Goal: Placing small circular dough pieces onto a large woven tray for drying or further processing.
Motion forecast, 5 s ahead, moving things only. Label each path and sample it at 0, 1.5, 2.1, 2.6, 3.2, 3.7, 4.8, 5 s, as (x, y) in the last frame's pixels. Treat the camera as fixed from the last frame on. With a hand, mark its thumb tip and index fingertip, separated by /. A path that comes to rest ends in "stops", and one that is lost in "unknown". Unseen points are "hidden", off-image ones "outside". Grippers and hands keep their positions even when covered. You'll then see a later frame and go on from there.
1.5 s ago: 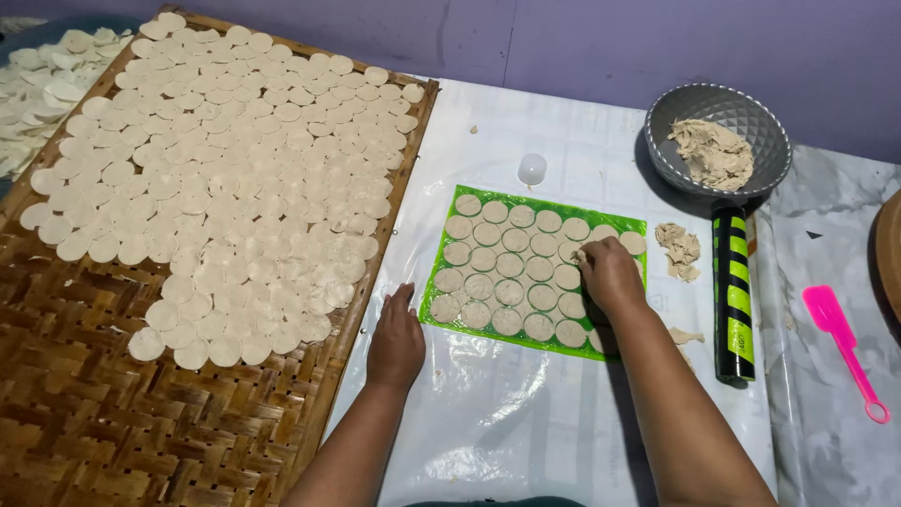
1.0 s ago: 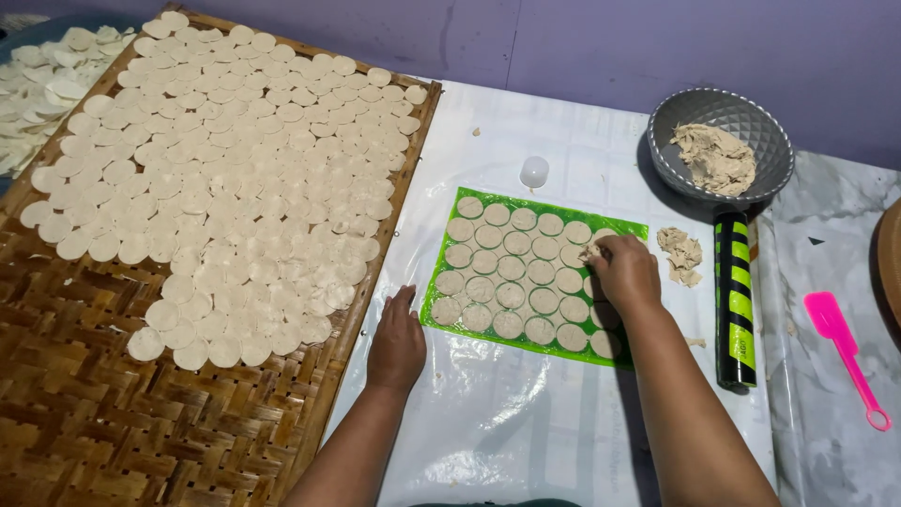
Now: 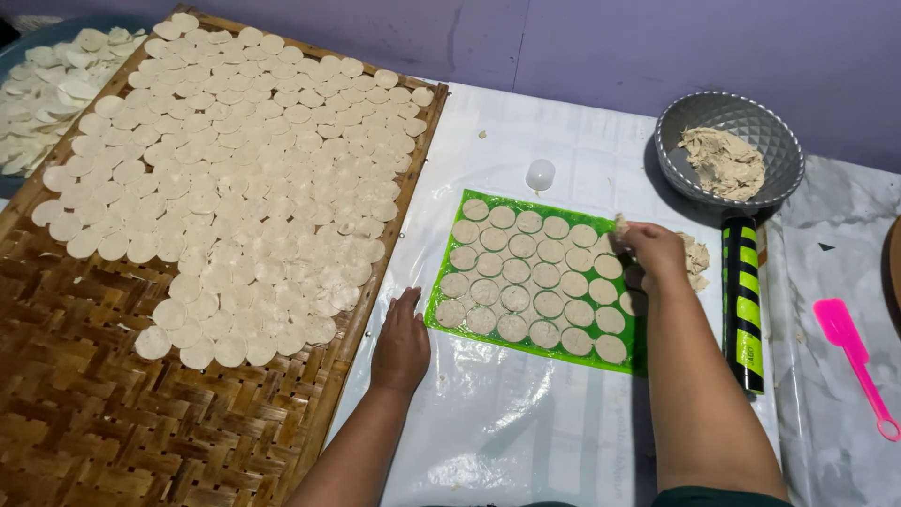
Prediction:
small wad of dough trimmings: (619, 230) (594, 244) (599, 241) (578, 293) (562, 315) (565, 327) (565, 287) (574, 266)
right hand: (624, 231)/(623, 227) (595, 244)/(600, 239) (594, 246)/(596, 239) (575, 297)/(573, 289) (569, 320)/(571, 312) (571, 329)/(573, 326) (571, 287)/(574, 286) (581, 258)/(582, 265)

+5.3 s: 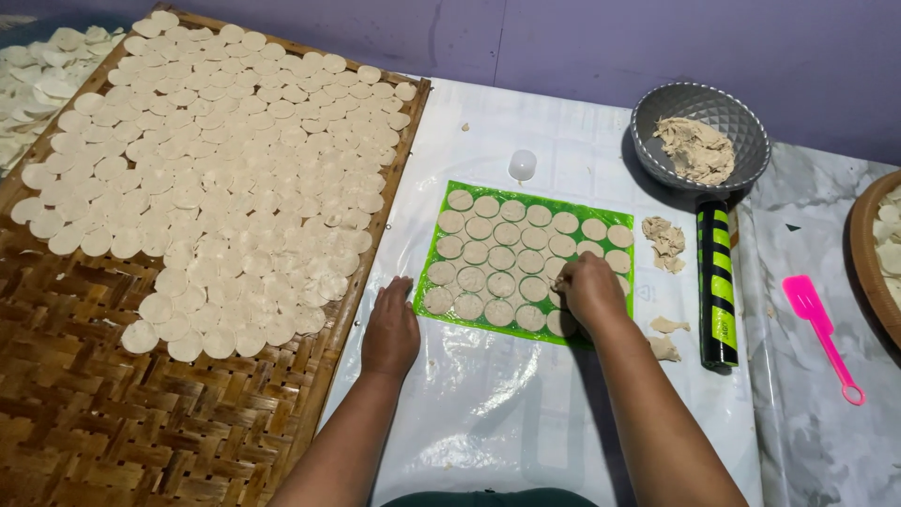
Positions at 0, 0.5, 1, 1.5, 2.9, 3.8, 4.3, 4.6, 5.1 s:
small wad of dough trimmings: (559, 283) (548, 278) (560, 264) (547, 274) (563, 230) (551, 244) (577, 219) (546, 237) (581, 201)
right hand: (561, 283)/(565, 279) (549, 278)/(550, 277) (561, 267)/(561, 262) (550, 274)/(547, 272) (567, 225)/(569, 228) (549, 243)/(553, 245) (564, 219)/(573, 213) (546, 238)/(547, 235) (589, 196)/(582, 193)

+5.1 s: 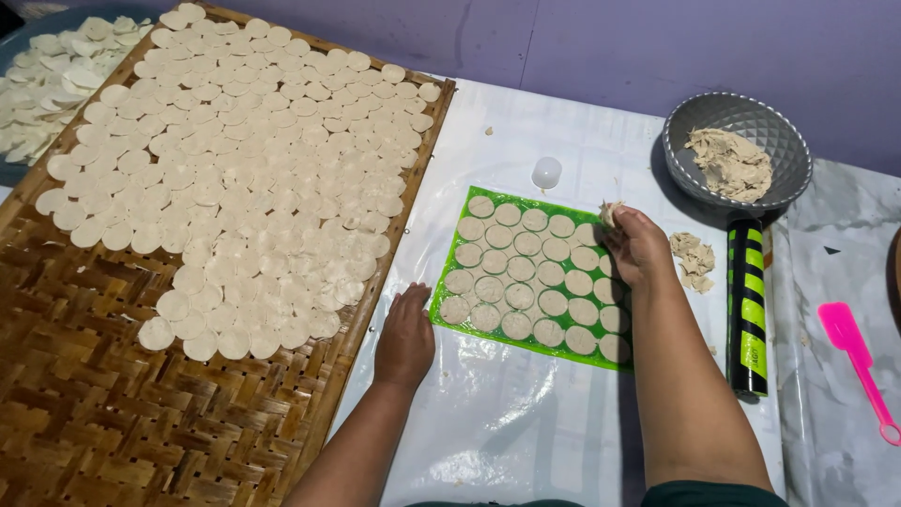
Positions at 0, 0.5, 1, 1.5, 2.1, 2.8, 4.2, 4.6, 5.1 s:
small wad of dough trimmings: (611, 214) (573, 242) (626, 226) (678, 317) (596, 365) (555, 389) (558, 275) (536, 288) (541, 274)
right hand: (620, 209)/(612, 205) (571, 249)/(579, 243) (646, 200)/(628, 213) (690, 298)/(678, 299) (594, 365)/(592, 357) (551, 390)/(555, 382) (565, 272)/(561, 269) (535, 298)/(539, 287) (542, 277)/(548, 267)

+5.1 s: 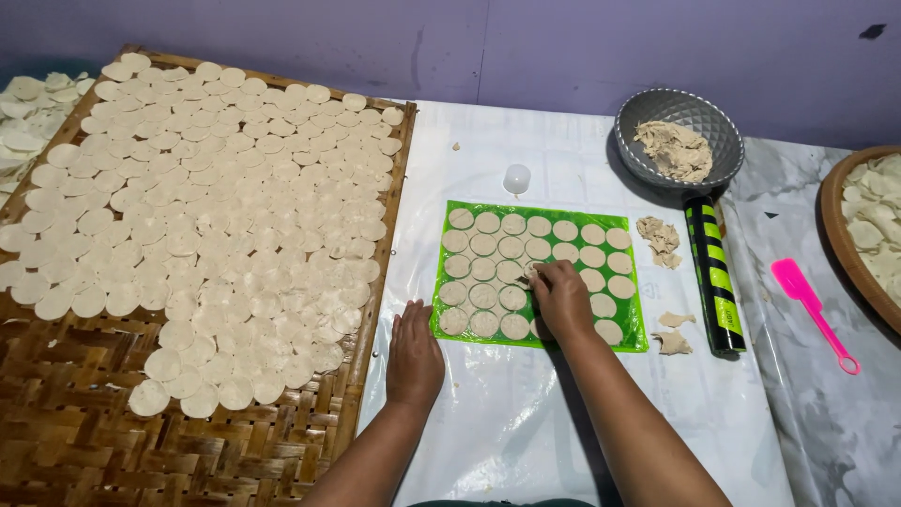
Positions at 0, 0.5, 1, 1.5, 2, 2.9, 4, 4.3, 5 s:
small wad of dough trimmings: (531, 275) (538, 250) (522, 258) (543, 237) (521, 240) (517, 275) (508, 290) (492, 315) (507, 282)
right hand: (532, 278)/(535, 268) (548, 256)/(548, 237) (526, 262)/(525, 259) (540, 237)/(544, 236) (522, 242)/(527, 237) (518, 277)/(522, 261) (510, 291)/(510, 284) (497, 316)/(499, 309) (506, 281)/(512, 275)

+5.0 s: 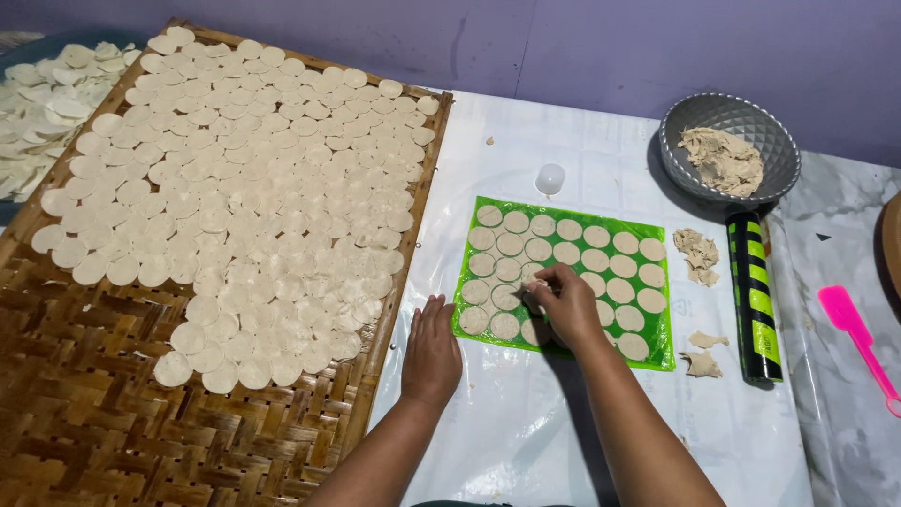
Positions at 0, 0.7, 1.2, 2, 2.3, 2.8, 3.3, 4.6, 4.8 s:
small wad of dough trimmings: (532, 286) (541, 256) (520, 289) (523, 267) (534, 242) (526, 245) (562, 220) (497, 298) (492, 308)
right hand: (531, 285)/(538, 279) (549, 245)/(545, 248) (522, 287)/(527, 281) (523, 266)/(528, 265) (535, 237)/(536, 241) (525, 244)/(531, 239) (572, 210)/(559, 210) (502, 298)/(504, 292) (496, 311)/(496, 307)

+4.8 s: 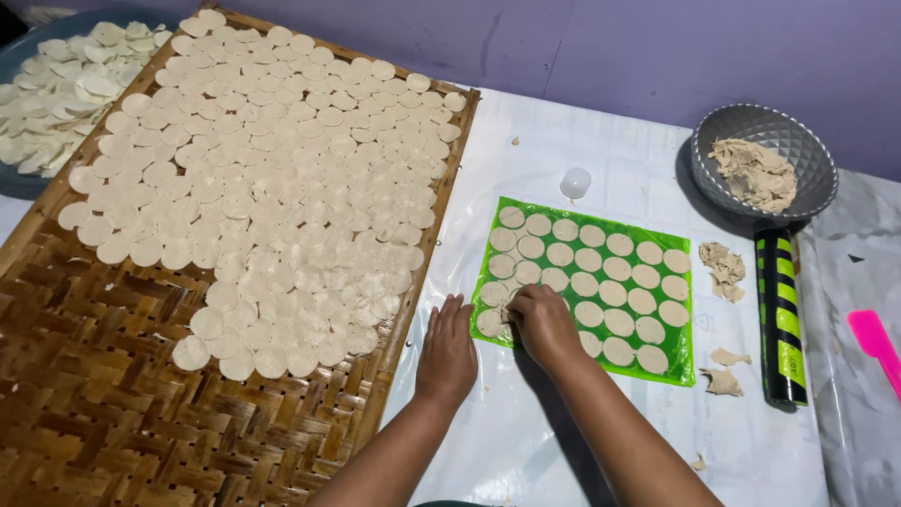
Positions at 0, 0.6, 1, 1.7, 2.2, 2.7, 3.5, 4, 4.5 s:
pink plastic spatula: (883, 351) (883, 351) (883, 351) (883, 351) (883, 351) (883, 351) (883, 351) outside outside
small wad of dough trimmings: (507, 311) (514, 283) (531, 253) (527, 227) (523, 232) (633, 229) (711, 253) stops
right hand: (511, 315)/(512, 312) (520, 280)/(522, 274) (543, 245)/(538, 249) (537, 221)/(533, 221) (524, 230)/(523, 230) (649, 226)/(645, 223) (855, 306)/(859, 307) outside (785, 399)/(804, 379)

